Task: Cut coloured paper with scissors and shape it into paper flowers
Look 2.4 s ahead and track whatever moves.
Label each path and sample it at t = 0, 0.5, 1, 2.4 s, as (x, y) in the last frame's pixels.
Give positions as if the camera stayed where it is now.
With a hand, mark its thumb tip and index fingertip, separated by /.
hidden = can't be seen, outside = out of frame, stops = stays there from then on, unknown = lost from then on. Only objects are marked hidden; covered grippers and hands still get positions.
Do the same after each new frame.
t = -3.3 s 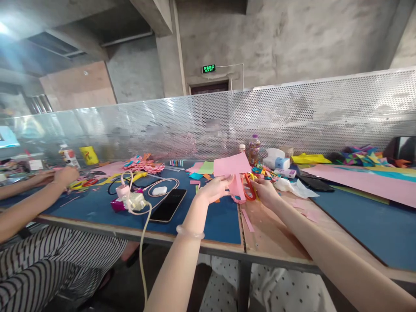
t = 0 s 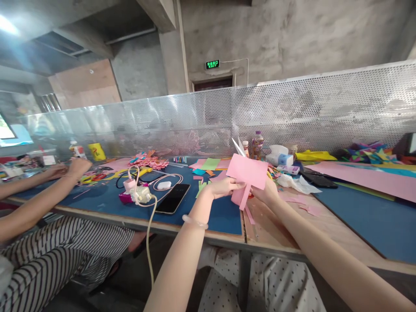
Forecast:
pink paper sheet: (247, 174) (238, 162) (237, 157) (219, 153)
scissors with red and yellow handles: (242, 152) (244, 161) (246, 163) (230, 165)
left hand: (247, 184)/(251, 186) (244, 171)/(249, 173) (240, 166)/(245, 167) (225, 162)/(226, 163)

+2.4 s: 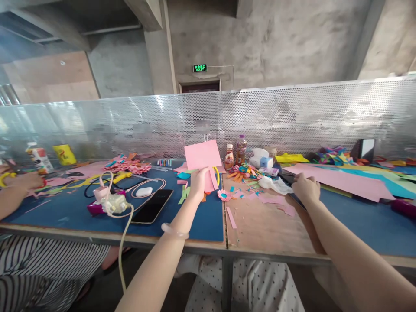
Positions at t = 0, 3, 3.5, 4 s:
pink paper sheet: (203, 159) (187, 159) (182, 156) (210, 128)
scissors with red and yellow handles: (213, 170) (201, 167) hidden hidden
smartphone with blue lock screen: hidden (258, 158) (249, 162) (187, 174)
left hand: (208, 167)/(210, 168) (195, 164)/(197, 166) (193, 163)/(195, 165) (221, 140)/(223, 140)

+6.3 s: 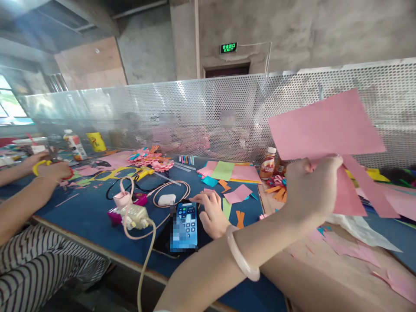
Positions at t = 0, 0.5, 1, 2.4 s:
pink paper sheet: (327, 133) (288, 116) (277, 102) (280, 118)
left hand: (343, 155)/(350, 162) (301, 133)/(303, 136) (301, 122)/(311, 122) (288, 131)/(293, 134)

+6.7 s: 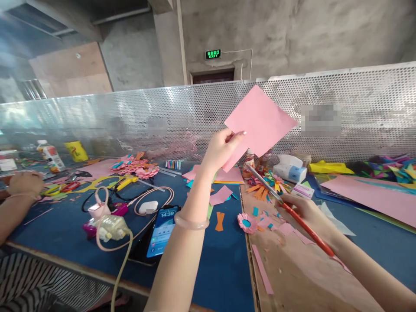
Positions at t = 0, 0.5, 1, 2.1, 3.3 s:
pink paper sheet: (259, 124) (271, 125) (269, 125) (270, 137) (266, 140)
left hand: (246, 132)/(244, 142) (256, 134)/(251, 146) (253, 133)/(251, 142) (256, 142)/(256, 147) (250, 144)/(249, 151)

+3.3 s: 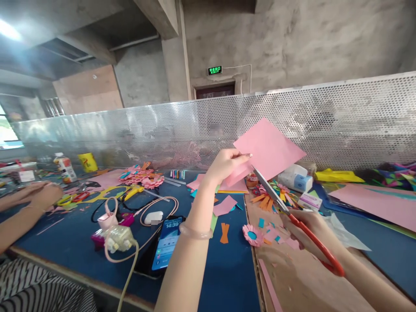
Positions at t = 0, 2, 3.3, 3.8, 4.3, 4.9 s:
pink paper sheet: (268, 151) (269, 157) (269, 154) (268, 154) (267, 154) (254, 145)
left hand: (253, 156)/(252, 162) (252, 163)/(253, 166) (252, 160)/(254, 164) (252, 161)/(254, 163) (252, 160)/(254, 163) (241, 151)/(244, 153)

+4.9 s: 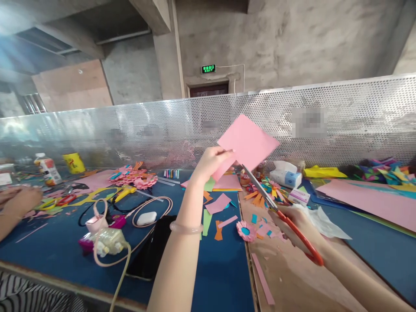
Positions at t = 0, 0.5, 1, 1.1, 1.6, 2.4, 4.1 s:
pink paper sheet: (246, 144) (183, 136) (183, 126) (184, 125) (184, 124) (187, 122) (216, 209)
scissors with red and yellow handles: (278, 211) (279, 219) (283, 218) (285, 219) (285, 219) (285, 219) (296, 215)
narrow pink paper strip: (228, 222) (228, 222) (228, 222) (228, 222) (230, 235) (229, 264) (229, 264)
left hand: (234, 149)/(236, 152) (190, 145)/(185, 137) (189, 140)/(185, 132) (191, 140)/(187, 133) (189, 139)/(185, 135) (191, 139)/(190, 136) (219, 224)/(221, 213)
right hand: (270, 216)/(283, 226) (278, 215)/(286, 221) (268, 215)/(256, 210) (257, 226)/(240, 214) (242, 253)/(222, 240) (267, 295)/(253, 254) (293, 217)/(299, 223)

